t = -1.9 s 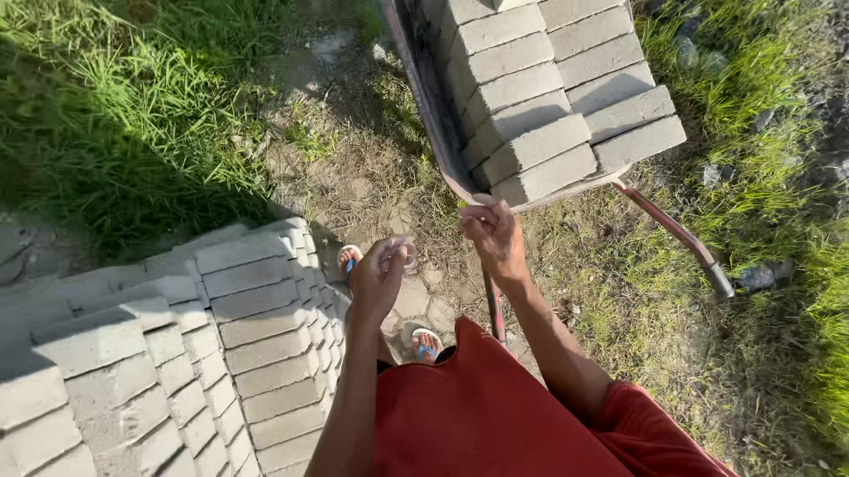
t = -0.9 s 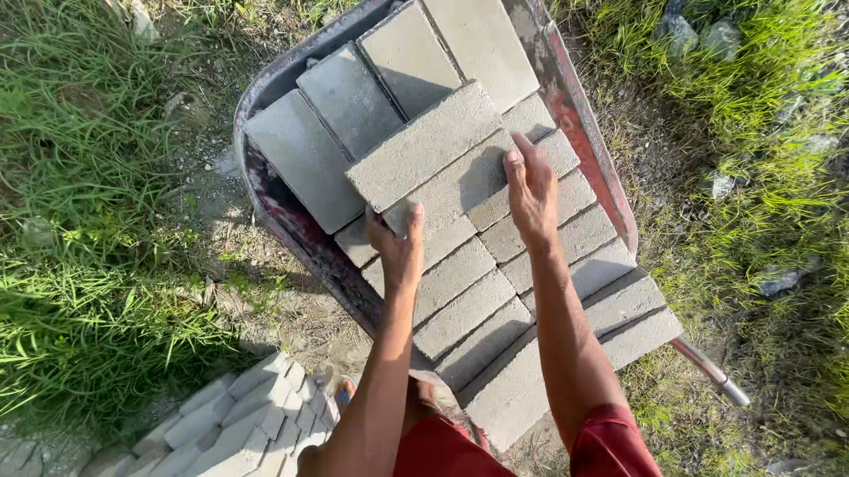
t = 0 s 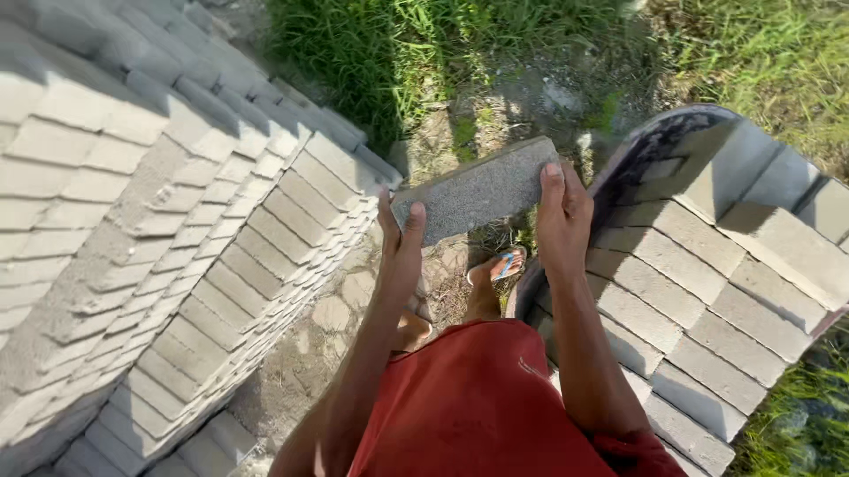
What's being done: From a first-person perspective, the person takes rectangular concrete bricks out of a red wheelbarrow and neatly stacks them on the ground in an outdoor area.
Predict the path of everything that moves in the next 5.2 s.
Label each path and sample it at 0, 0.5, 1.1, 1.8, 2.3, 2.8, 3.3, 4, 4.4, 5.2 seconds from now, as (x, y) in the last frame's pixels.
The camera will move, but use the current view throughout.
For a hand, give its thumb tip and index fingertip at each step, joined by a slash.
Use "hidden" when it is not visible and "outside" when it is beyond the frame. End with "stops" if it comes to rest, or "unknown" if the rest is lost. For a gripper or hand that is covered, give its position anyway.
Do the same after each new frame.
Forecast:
gray concrete brick: (475, 192) outside outside hidden hidden hidden hidden hidden hidden hidden
gray concrete brick: (788, 253) (788, 253) (788, 253) (788, 253) (788, 253) (788, 253) (788, 253) (788, 253) (788, 253) (826, 294)
left hand: (418, 200)/(382, 190) outside outside unknown
right hand: (557, 177)/(555, 163) outside/(5, 376) outside unknown

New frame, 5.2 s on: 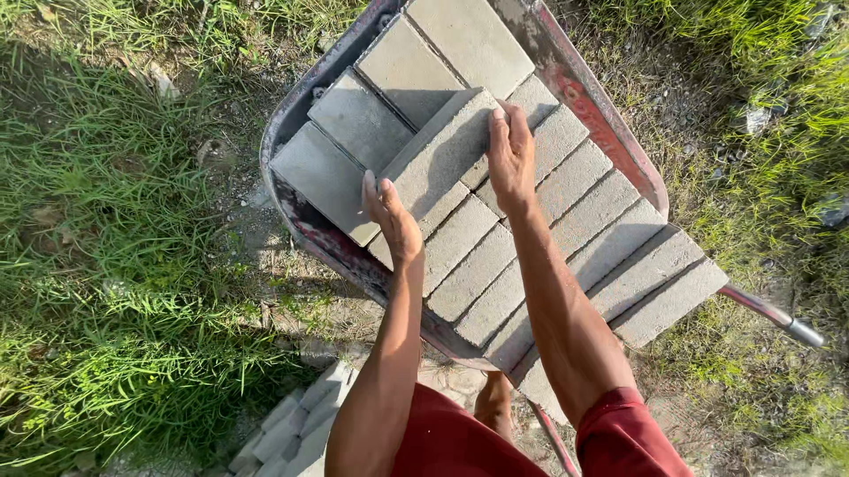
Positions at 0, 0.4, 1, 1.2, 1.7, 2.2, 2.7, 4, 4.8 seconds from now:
gray concrete brick: (438, 152) (630, 352) outside outside outside outside outside hidden hidden
left hand: (383, 179)/(365, 171) (572, 338)/(548, 289) outside outside outside outside unknown
right hand: (501, 110)/(491, 100) (712, 373)/(706, 345) outside outside outside outside unknown

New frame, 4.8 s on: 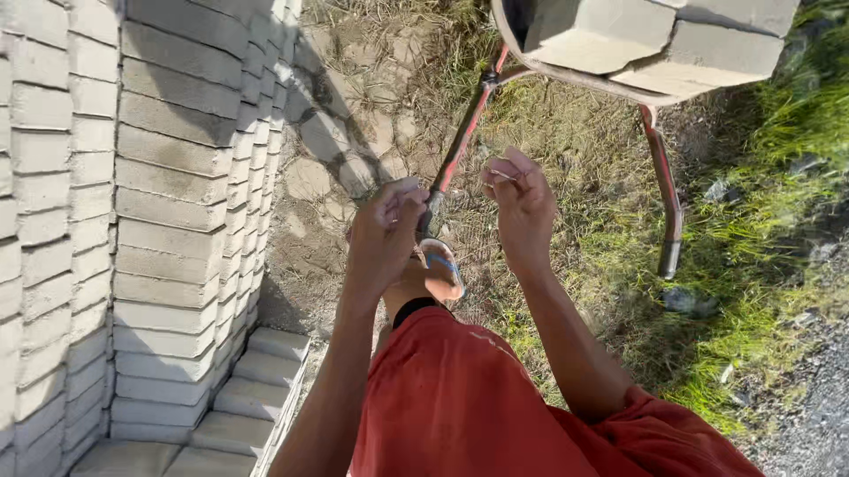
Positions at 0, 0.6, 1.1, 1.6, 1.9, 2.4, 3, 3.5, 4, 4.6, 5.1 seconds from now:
gray concrete brick: (604, 33) (604, 33) (564, 87) (525, 56) (401, 88) (72, 169) hidden hidden hidden hidden hidden
left hand: (417, 199)/(416, 178) (631, 10)/(560, 16) (595, 15)/(535, 8) outside/(502, 6) (403, 83)/(325, 101) outside unknown
right hand: (502, 179)/(506, 151) (643, 51)/(671, 10) (606, 58)/outside (583, 48)/outside (456, 120)/(443, 23) (0, 366)/outside unknown

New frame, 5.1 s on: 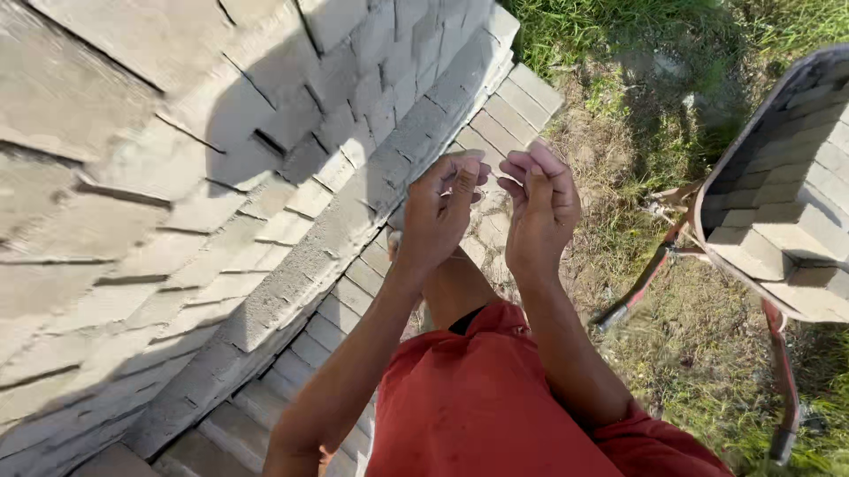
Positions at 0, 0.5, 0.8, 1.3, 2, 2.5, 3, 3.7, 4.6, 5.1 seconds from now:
gray concrete brick: (816, 294) (825, 296) (831, 297) (841, 299) (821, 296) (589, 250) (471, 165) outside hidden hidden
left hand: (473, 164)/(483, 155) (657, 341)/(654, 329) (777, 341)/(759, 327) outside/(814, 272) (846, 267)/(779, 259) (589, 291)/(551, 272) (453, 243)/(415, 215) unknown
right hand: (534, 168)/(533, 147) (699, 352)/(707, 341) (816, 384)/(829, 373) outside outside (700, 287)/(664, 262) (540, 275)/(586, 176) outside unknown

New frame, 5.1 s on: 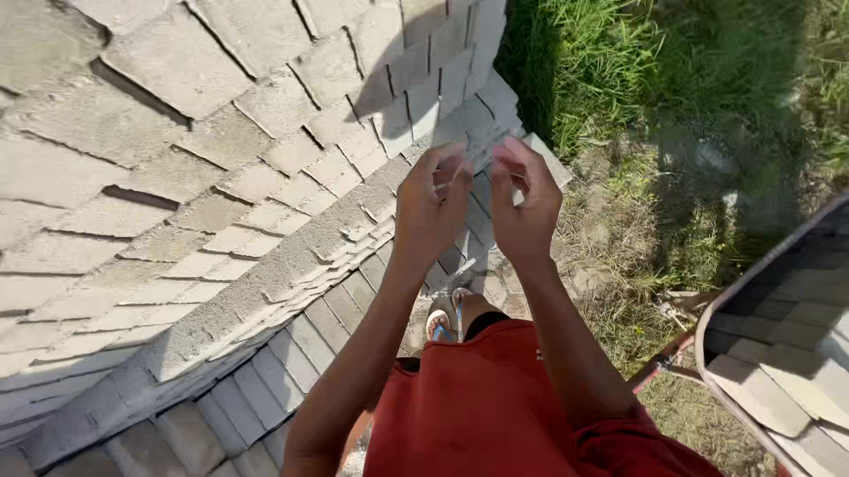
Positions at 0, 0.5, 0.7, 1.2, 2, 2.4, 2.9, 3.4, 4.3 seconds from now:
gray concrete brick: (759, 395) (759, 395) (759, 395) (763, 408) (830, 385) (673, 244) (375, 298) hidden hidden
left hand: (464, 162)/(460, 140) (757, 352)/(751, 328) (815, 382)/(771, 350) (750, 391)/(720, 359) (758, 336)/(735, 343) (600, 264)/(597, 223) (503, 309)/(345, 314) unknown
right hand: (498, 165)/(509, 140) (790, 394)/(811, 383) (829, 430)/(839, 429) (804, 424)/(770, 423) (845, 388)/(820, 389) (690, 235)/(637, 217) (446, 159)/(408, 37) unknown

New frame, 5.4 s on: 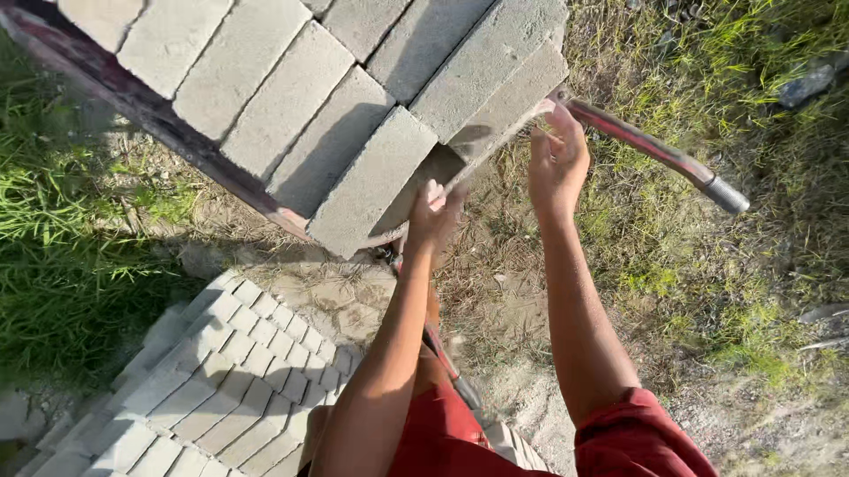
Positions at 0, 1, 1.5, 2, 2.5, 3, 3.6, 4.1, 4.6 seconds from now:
gray concrete brick: (511, 103) (429, 298) outside outside hidden hidden hidden hidden hidden
left hand: (461, 184)/(428, 182) (409, 345)/(367, 294) outside outside unknown
right hand: (543, 135)/(553, 107) (513, 269)/(499, 234) outside unknown

